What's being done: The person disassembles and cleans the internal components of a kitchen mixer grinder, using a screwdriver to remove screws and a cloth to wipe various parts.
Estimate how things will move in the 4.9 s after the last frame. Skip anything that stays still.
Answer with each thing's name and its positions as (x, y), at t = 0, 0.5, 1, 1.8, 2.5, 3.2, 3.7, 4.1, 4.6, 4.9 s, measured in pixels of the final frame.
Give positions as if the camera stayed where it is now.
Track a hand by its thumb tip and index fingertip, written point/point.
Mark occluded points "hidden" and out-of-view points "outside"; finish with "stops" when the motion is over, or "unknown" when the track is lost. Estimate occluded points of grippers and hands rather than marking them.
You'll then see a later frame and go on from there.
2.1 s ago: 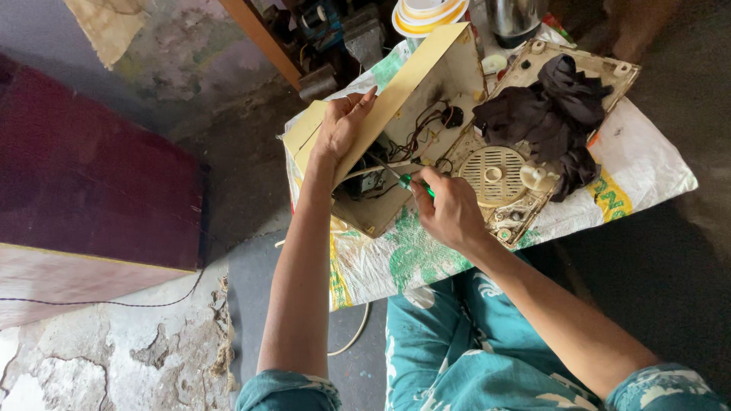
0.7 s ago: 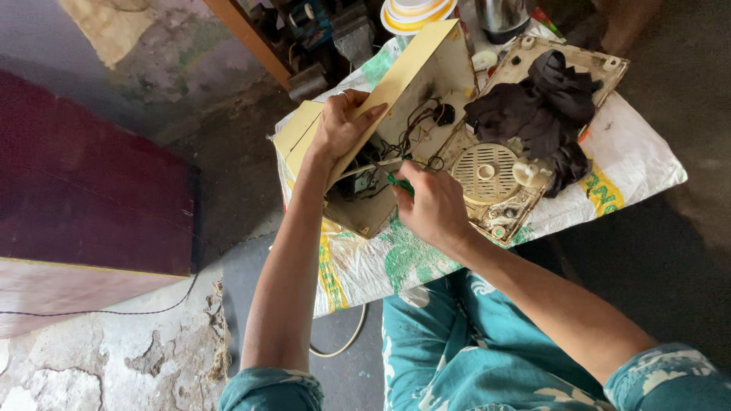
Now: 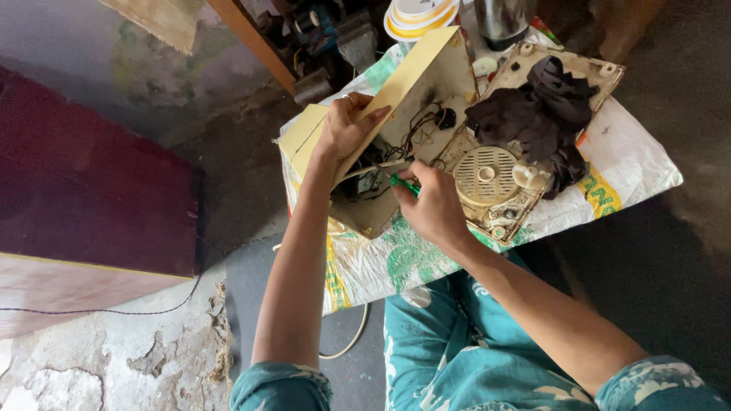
green-handled screwdriver: (397, 180) (396, 180) (397, 183) (401, 172) (396, 178) (402, 180) (416, 168) (414, 172) stops
right hand: (395, 187)/(405, 179) (407, 193)/(406, 191) (393, 193)/(402, 182) (408, 189)/(403, 179) (393, 184)/(398, 176) (399, 184)/(401, 175) (421, 180)/(426, 175) (414, 189)/(421, 184) (414, 191)/(420, 189) (415, 193)/(423, 191)

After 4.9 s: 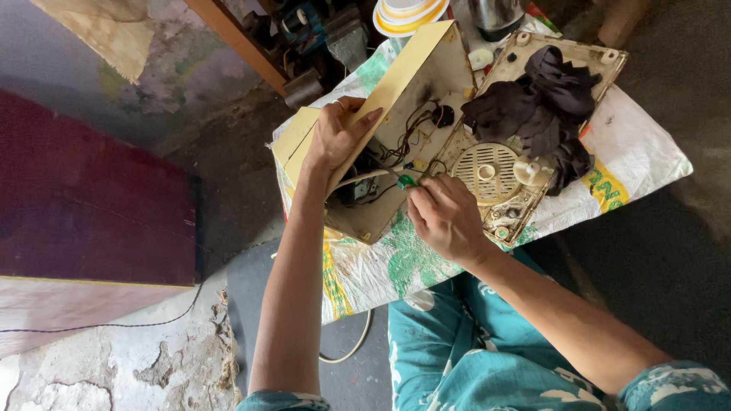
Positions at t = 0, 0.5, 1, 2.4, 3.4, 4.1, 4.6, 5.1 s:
cream mixer grinder housing: (383, 134) (384, 135) (381, 136) (379, 136) (367, 137) (363, 132) stops
green-handled screwdriver: (405, 182) (405, 177) (399, 181) (405, 171) (411, 163) (380, 140) (385, 138) (361, 127)
left hand: (377, 114)/(366, 108) (381, 116)/(368, 110) (381, 115)/(366, 110) (382, 116)/(367, 112) (321, 172)/(334, 116) (290, 155)/(323, 108) stops
right hand: (409, 200)/(416, 197) (403, 194)/(409, 188) (400, 193)/(410, 191) (408, 180)/(417, 179) (414, 169)/(422, 160) (384, 145)/(394, 140) (389, 142)/(397, 135) (367, 135)/(370, 122)

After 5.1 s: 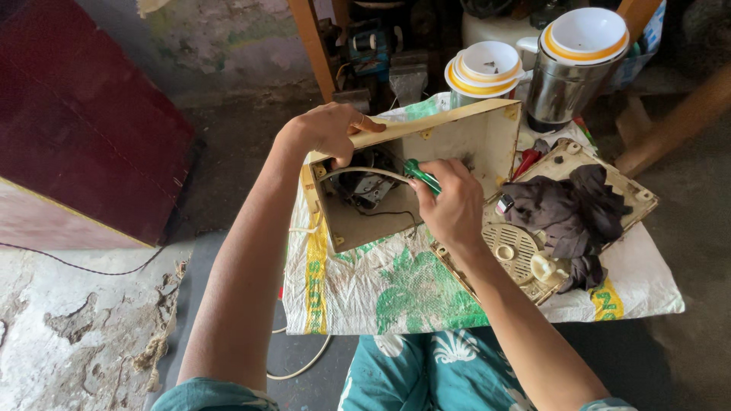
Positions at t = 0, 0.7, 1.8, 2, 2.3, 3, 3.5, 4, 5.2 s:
cream mixer grinder housing: (409, 169) (412, 169) (404, 172) (407, 172) (408, 173) (413, 164) (421, 163) stops
green-handled screwdriver: (413, 169) (402, 157) (398, 152) (393, 151) (405, 151) (434, 172) (374, 235) (365, 220) (367, 220)
left hand: (333, 165)/(380, 131) (332, 171)/(382, 133) (333, 163)/(379, 129) (333, 164)/(377, 130) (334, 163)/(377, 130) (340, 153)/(381, 123) (349, 150)/(378, 108) (349, 155)/(388, 119) (349, 157)/(387, 120)
right hand: (416, 178)/(423, 169) (409, 167)/(412, 157) (405, 159)/(408, 149) (399, 159)/(400, 147) (417, 160)/(415, 152) (450, 190)/(452, 179) (382, 252)/(386, 238) (370, 236)/(373, 222) (369, 237)/(375, 224)

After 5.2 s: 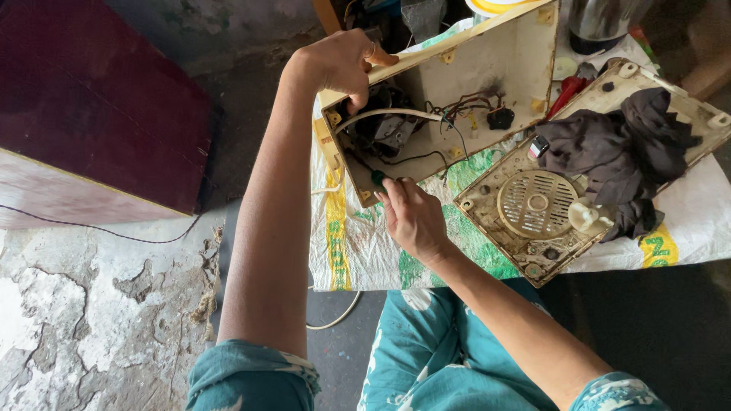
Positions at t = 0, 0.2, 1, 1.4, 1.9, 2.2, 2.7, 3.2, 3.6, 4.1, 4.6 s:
green-handled screwdriver: (378, 177) (379, 175) (382, 177) (408, 176) (436, 177) (437, 181) (410, 196) (394, 168) (387, 161) (385, 159) (386, 173)
left hand: (352, 109)/(393, 59) (352, 108)/(393, 61) (356, 107)/(396, 60) (356, 99)/(382, 51) (354, 78)/(378, 29) (354, 83)/(378, 32) (359, 83)/(379, 33) (361, 86)/(384, 36) (361, 88)/(377, 34) (362, 94)/(377, 42) (366, 113)/(396, 71)
right hand: (381, 196)/(387, 180) (380, 183)/(388, 181) (382, 191)/(390, 180) (412, 188)/(419, 179) (442, 186)/(451, 178) (445, 190)/(450, 181) (418, 207)/(427, 196) (398, 192)/(405, 173) (392, 188)/(392, 171) (394, 182)/(390, 169) (405, 195)/(393, 182)

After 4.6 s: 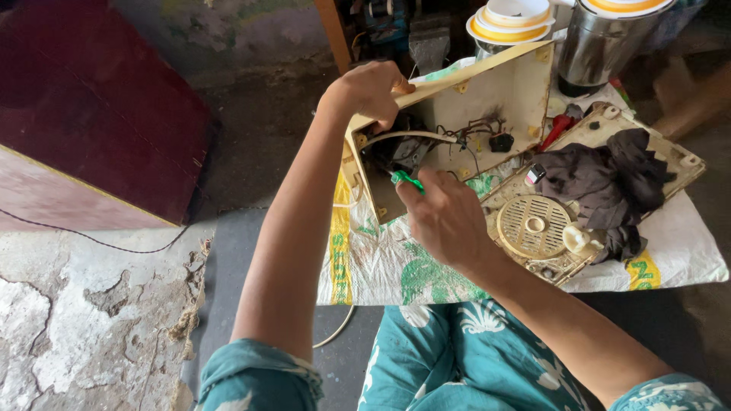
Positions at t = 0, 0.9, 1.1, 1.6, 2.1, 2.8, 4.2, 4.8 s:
cream mixer grinder housing: (448, 126) (446, 133) (448, 132) (449, 132) (450, 134) (447, 132) (439, 138) (448, 122)
green-handled screwdriver: (400, 177) (403, 219) (404, 220) (407, 219) (407, 215) (404, 217) (563, 82) (586, 50)
left hand: (378, 123)/(406, 86) (422, 169)/(409, 106) (427, 165)/(411, 102) (422, 164)/(411, 104) (424, 165)/(411, 105) (421, 161)/(410, 106) (362, 175)/(331, 145) (350, 129)/(347, 135)
right hand: (416, 199)/(407, 186) (411, 248)/(404, 220) (411, 248)/(405, 218) (411, 244)/(406, 221) (408, 232)/(412, 206) (409, 224)/(411, 214) (546, 89)/(561, 87) (559, 52)/(580, 51)

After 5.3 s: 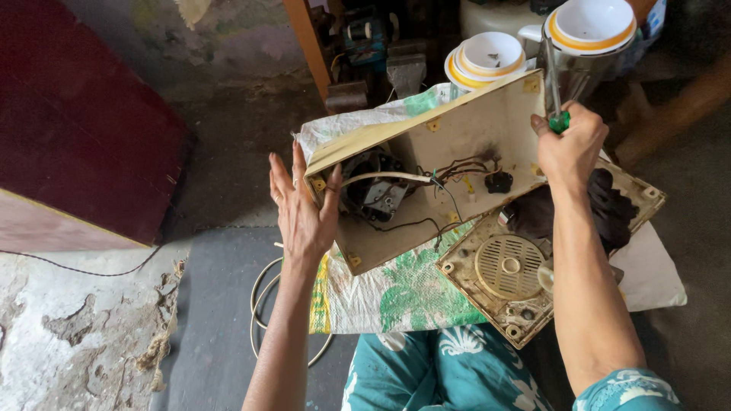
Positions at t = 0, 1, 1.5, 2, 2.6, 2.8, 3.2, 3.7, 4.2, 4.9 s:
green-handled screwdriver: (557, 116) (489, 194) (451, 168) (420, 140) (409, 145) (408, 143) (408, 145) (406, 151) stops
left hand: (334, 173)/(299, 145) (317, 141)/(318, 133) (321, 139)/(320, 133) (324, 139)/(321, 132) (325, 147)/(321, 134) stops
right hand: (531, 119)/(551, 126) (484, 208)/(483, 181) (467, 183)/(464, 154) (437, 153)/(442, 139) (424, 161)/(424, 147) (425, 156)/(422, 143) (423, 163)/(423, 149) (427, 170)/(417, 155) stops

